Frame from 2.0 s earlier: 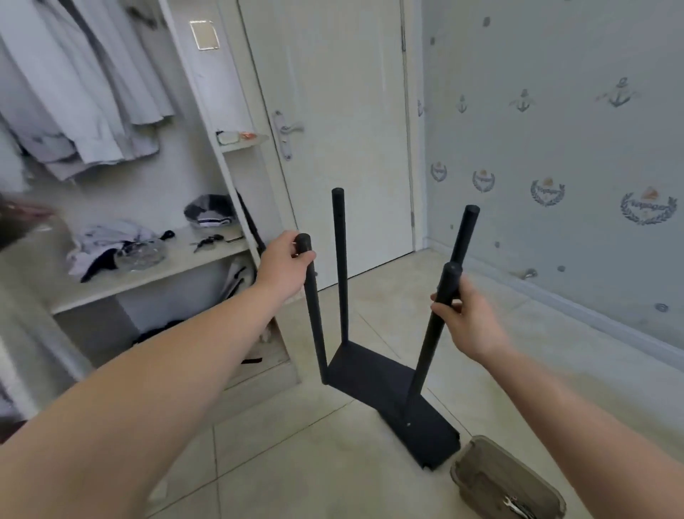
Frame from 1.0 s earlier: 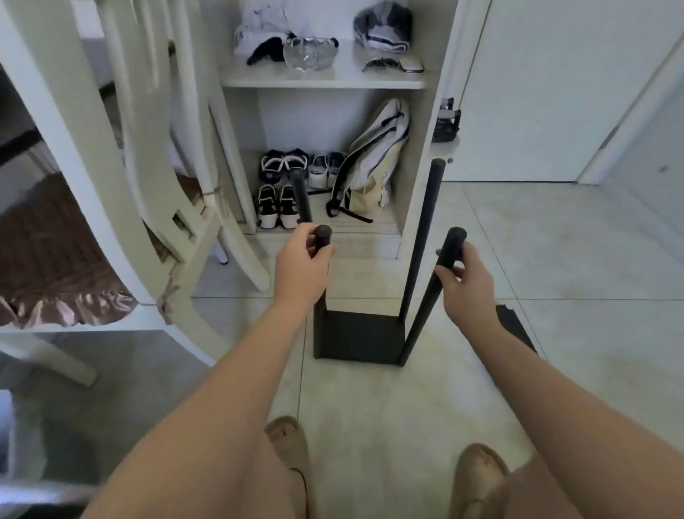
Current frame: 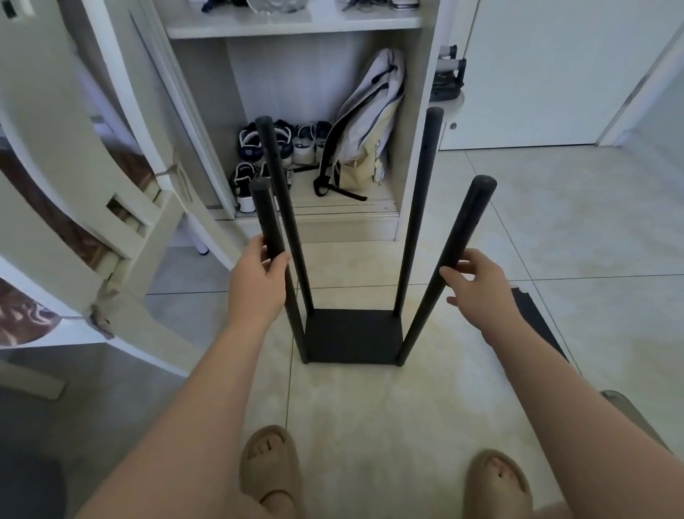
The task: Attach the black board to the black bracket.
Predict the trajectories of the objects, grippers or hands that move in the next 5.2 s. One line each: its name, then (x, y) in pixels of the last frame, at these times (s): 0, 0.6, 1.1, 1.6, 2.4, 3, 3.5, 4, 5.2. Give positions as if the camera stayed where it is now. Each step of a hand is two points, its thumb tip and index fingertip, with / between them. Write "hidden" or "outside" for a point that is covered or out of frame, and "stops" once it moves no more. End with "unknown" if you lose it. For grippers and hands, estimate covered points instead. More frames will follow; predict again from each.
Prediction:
black four-pole bracket: (358, 273) (357, 287) stops
black notched board: (534, 326) (534, 326) (534, 326) (519, 334) outside (497, 7) (437, 60) (393, 94) (385, 147)
left hand: (284, 249)/(277, 236) (436, 348)/(418, 325) (514, 371)/(498, 345) (514, 364)/(505, 354) (679, 254)/(679, 206) (239, 48)/outside (378, 213)/(383, 227) (334, 127)/(333, 132) (333, 165)/(331, 169)
right hand: (443, 265)/(447, 254) (558, 358)/(571, 325) (550, 341)/(559, 320) (539, 348)/(549, 336) outside outside/(653, 8) (460, 117)/(453, 124) (426, 136)/(422, 135) (432, 157)/(419, 174)

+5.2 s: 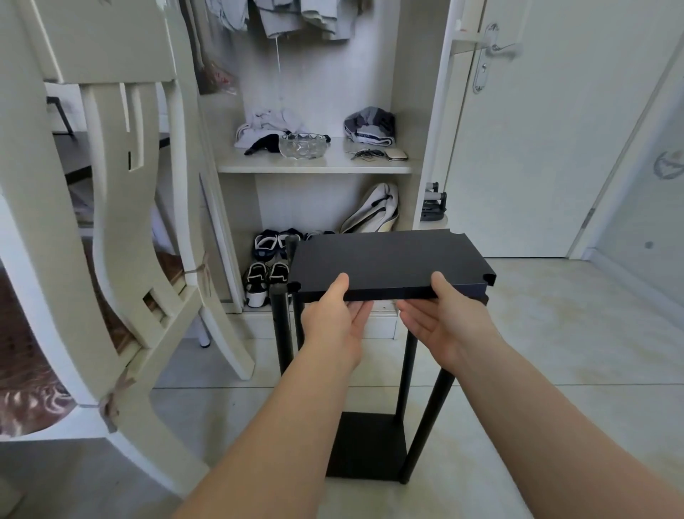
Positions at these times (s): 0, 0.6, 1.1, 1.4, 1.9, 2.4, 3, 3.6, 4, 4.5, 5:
black four-pole bracket: (376, 380) (376, 380) (376, 380) (376, 380) (376, 380) (376, 380) (352, 372) (352, 376) (355, 378) (353, 390) (351, 393)
black notched board: (390, 263) (370, 274) (364, 283) (362, 292) (359, 298) (346, 299) stops
left hand: (350, 276)/(347, 278) (330, 283)/(326, 288) (320, 287)/(322, 292) (331, 301)/(326, 302) (331, 314)/(327, 316) (321, 318)/(316, 319) (321, 325)/(312, 323) (321, 326)/(317, 323) (325, 323)/(323, 322) stops
right hand: (427, 273)/(418, 285) (409, 282)/(402, 293) (393, 301)/(389, 305) (394, 313)/(382, 319) (391, 315)/(380, 323) (394, 318)/(397, 339) (410, 240)/(398, 235) (416, 240)/(410, 239) (422, 246)/(421, 239) (482, 315)/(501, 297) (465, 323)/(458, 314)

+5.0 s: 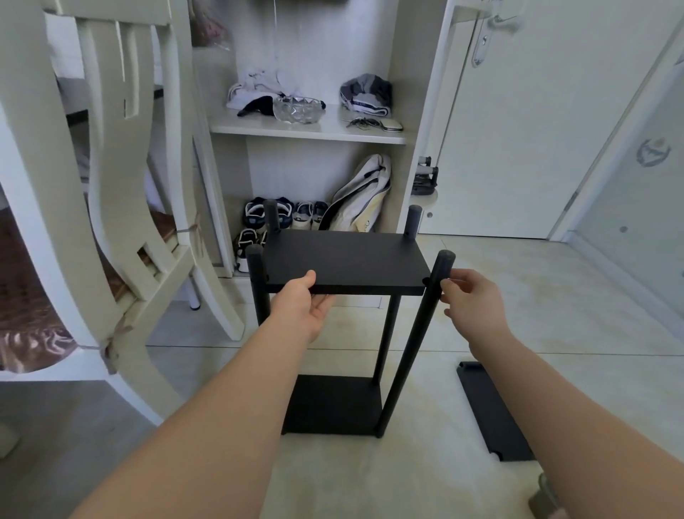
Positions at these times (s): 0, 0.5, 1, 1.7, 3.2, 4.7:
black four-pole bracket: (340, 342) (341, 344) (353, 341) (360, 341) (360, 341) (358, 347)
black notched board: (342, 261) (346, 261) (359, 262) (369, 264) (363, 325) (361, 340)
left hand: (320, 276)/(318, 276) (322, 279)/(319, 279) (338, 280)/(334, 281) (347, 282)/(342, 284) (336, 343)/(341, 356) (309, 346)/(296, 336)
right hand: (447, 281)/(441, 273) (437, 274)/(438, 266) (472, 277)/(464, 270) (440, 293)/(435, 312) (398, 342)/(393, 351) (395, 365)/(391, 365)

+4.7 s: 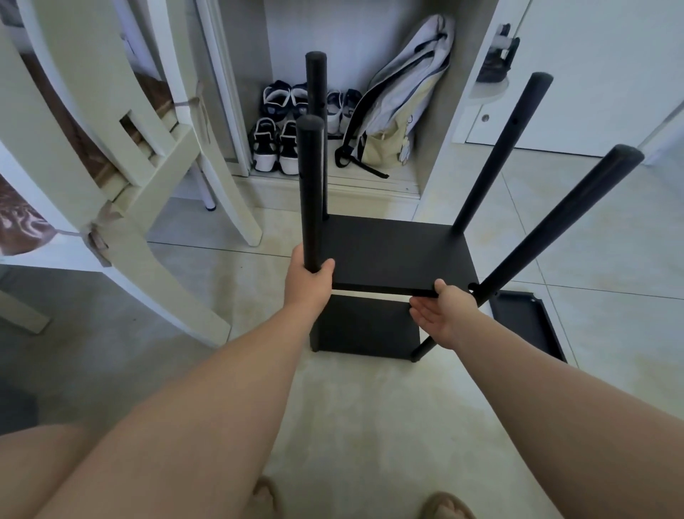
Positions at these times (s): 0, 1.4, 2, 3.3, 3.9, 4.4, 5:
black four-pole bracket: (390, 262) (377, 277) (374, 283) (376, 289) (372, 280) (360, 281) (360, 281)
black notched board: (395, 255) (394, 290) (393, 284) (397, 290) (394, 282) (394, 289) (394, 289)
left hand: (332, 256)/(317, 244) (397, 262)/(392, 227) (405, 265)/(397, 272) (409, 277)/(403, 291) (406, 270)/(398, 283) (475, 284)/(469, 262) (560, 389)/(557, 374)
right hand: (433, 287)/(427, 286) (486, 260)/(489, 248) (486, 296)/(486, 286) (490, 315)/(487, 309) (484, 305)/(484, 303) (534, 352)/(541, 314) (603, 423)/(607, 394)

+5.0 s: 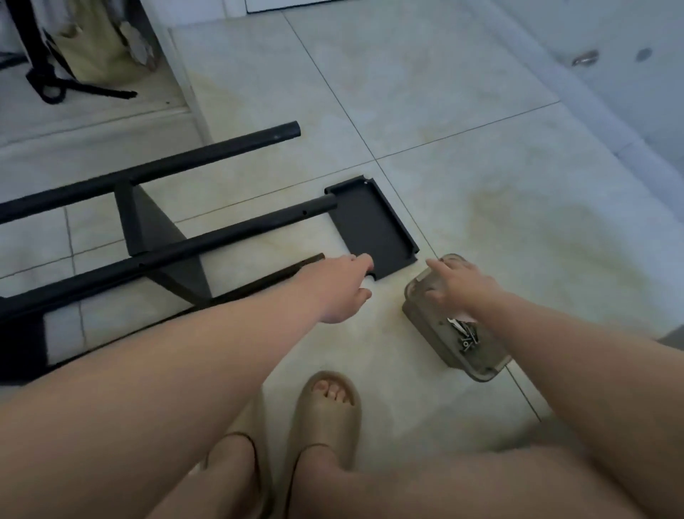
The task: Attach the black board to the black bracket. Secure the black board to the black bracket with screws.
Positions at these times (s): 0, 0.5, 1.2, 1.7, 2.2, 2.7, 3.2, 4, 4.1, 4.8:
black four-pole bracket: (144, 246) (144, 246) (144, 246) (144, 246) (144, 246) (144, 246) (144, 246) (177, 241) (178, 241) (224, 283)
black notched board: (162, 242) (162, 242) (162, 242) (162, 242) (162, 242) (162, 242) (162, 242) (168, 240) (171, 240) (228, 290)
translucent plastic hardware box: (457, 321) (457, 321) (412, 318) (413, 315) (415, 311) stops
silver screw: hidden hidden hidden hidden hidden (385, 259) (159, 282) (138, 272) (146, 275) (229, 362)
left hand: (368, 285)/(368, 266) (418, 293)/(410, 277) (370, 337)/(368, 339) (373, 336)/(369, 338) (375, 332)/(372, 334) (332, 305)/(323, 303) (102, 349)/(111, 352) (124, 227)/(135, 261) (138, 233)/(145, 262) (219, 329)/(214, 346)
right hand: (427, 289)/(428, 256) (460, 310)/(455, 288) (419, 317)/(414, 307) (425, 310)/(415, 306) (418, 309)/(415, 307) (383, 271)/(386, 267) (180, 296)/(187, 289) (156, 279)/(141, 271) (161, 282)/(150, 274) (247, 372)/(235, 366)

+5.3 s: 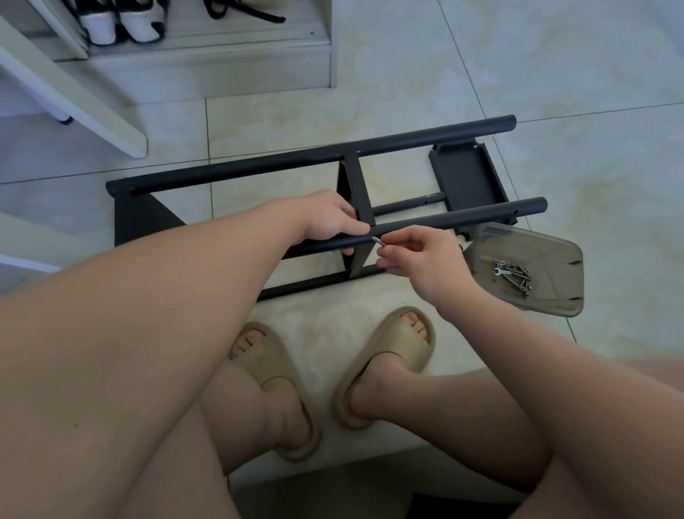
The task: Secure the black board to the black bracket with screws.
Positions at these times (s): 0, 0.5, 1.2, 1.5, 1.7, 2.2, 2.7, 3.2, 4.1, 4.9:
left hand: (369, 228)/(357, 241) (367, 218)/(358, 241) (361, 217)/(356, 238) (363, 216)/(357, 239) (364, 215)/(357, 239) (363, 216)/(357, 238) (365, 215)/(363, 240) (367, 216)/(365, 242) stops
right hand: (387, 252)/(383, 245) (376, 248)/(377, 246) (376, 248)/(378, 249) (375, 245)/(379, 246) (374, 242)/(379, 246) (375, 241)/(380, 247) (379, 238)/(377, 257) (377, 242)/(380, 253) (368, 247)/(384, 259) (377, 238)/(371, 265)

